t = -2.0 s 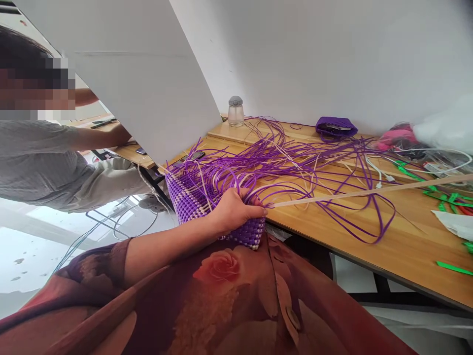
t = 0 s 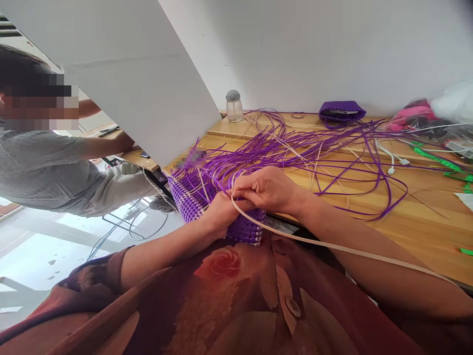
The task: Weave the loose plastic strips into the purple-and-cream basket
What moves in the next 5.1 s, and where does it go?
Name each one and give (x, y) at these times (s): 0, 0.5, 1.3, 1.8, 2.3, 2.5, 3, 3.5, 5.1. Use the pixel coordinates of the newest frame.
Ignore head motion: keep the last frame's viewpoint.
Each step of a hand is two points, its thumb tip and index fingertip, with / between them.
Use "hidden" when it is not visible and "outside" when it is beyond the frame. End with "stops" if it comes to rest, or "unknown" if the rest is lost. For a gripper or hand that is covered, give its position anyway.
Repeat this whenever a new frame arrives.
long cream plastic strip: (321, 244) (321, 245) (315, 248) (308, 273) (307, 278) (304, 290) (308, 242) (322, 234) (303, 193)
purple plastic strip: hidden hidden (260, 211) (267, 220) (268, 223) (268, 219) (267, 227) (264, 183) hidden
left hand: (260, 205)/(255, 201) (262, 204)/(258, 195) (261, 203)/(251, 202) (262, 206)/(254, 206) (260, 204)/(251, 207) (263, 207)/(252, 209) (262, 211)/(251, 213) (264, 214)/(250, 216) (225, 188)/(223, 184)
right hand: (236, 192)/(241, 197) (233, 190)/(236, 196) (258, 217)/(264, 217) (268, 227)/(272, 231) (270, 228)/(274, 237) (272, 225)/(273, 232) (270, 225)/(274, 237) (254, 189)/(257, 188) (278, 179)/(286, 184)

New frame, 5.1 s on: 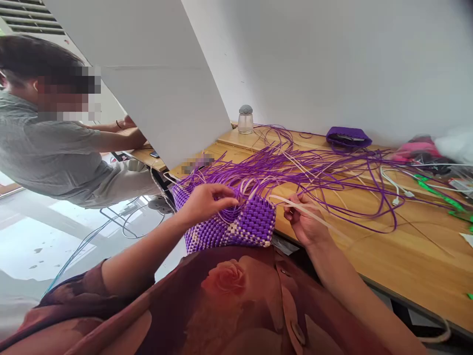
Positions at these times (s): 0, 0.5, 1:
purple-and-cream woven basket: (225, 217) (233, 216) (262, 205)
long cream plastic strip: (310, 214) (327, 216) (355, 220)
left hand: (234, 199)/(231, 195) (181, 185)/(200, 193) (209, 156)/(220, 161)
right hand: (287, 197)/(293, 202) (297, 201)/(297, 205) (337, 188)/(315, 186)

